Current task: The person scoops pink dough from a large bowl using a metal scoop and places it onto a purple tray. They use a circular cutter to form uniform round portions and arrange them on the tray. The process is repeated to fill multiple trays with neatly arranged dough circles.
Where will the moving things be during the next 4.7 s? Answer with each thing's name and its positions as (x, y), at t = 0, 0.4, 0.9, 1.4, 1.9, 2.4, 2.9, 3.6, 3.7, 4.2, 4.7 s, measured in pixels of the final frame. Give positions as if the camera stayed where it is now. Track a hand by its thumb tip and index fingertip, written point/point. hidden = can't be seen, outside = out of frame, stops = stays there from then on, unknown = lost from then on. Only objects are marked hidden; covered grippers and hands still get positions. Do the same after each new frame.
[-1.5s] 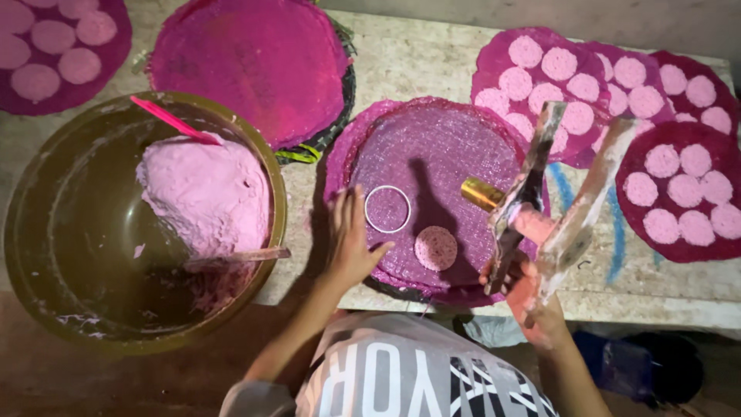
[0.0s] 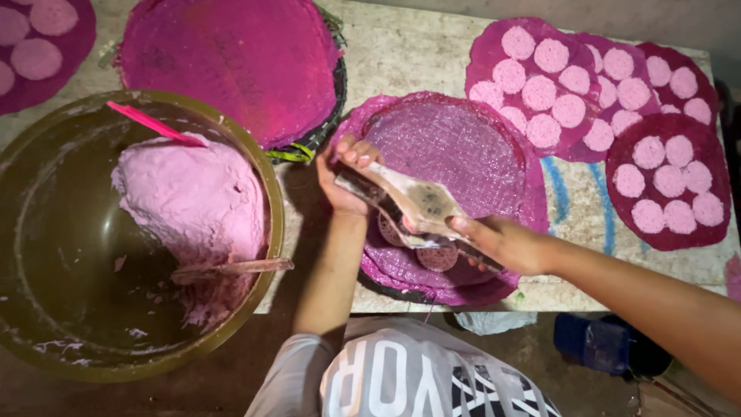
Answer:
wooden dough press with brass nozzle: (419, 211) (409, 193) (423, 195) (419, 190) (537, 207) (514, 195) (403, 150) (395, 145) (391, 148) (400, 142) (410, 143)
thin white ring mold: (397, 227) (397, 227) (397, 227) (397, 227) (408, 226) (390, 176) (385, 180) stops
left hand: (322, 149)/(340, 154) (321, 121)/(339, 132) (334, 128)/(352, 136) (338, 118)/(361, 114) (407, 253)/(399, 180) (396, 181)/(373, 128) (299, 82)/(328, 101) (306, 80)/(327, 101) (297, 79)/(319, 102) (313, 76)/(334, 96) (320, 94)/(362, 94)
right hand: (456, 219)/(469, 259) (446, 213)/(449, 216) (458, 208)/(461, 224) (463, 215)/(455, 205) (570, 269)/(518, 239) (548, 251)/(495, 240) (445, 150)/(453, 187) (436, 151)/(442, 170) (427, 155)/(433, 175) (440, 145)/(445, 168) (450, 145)/(449, 170)

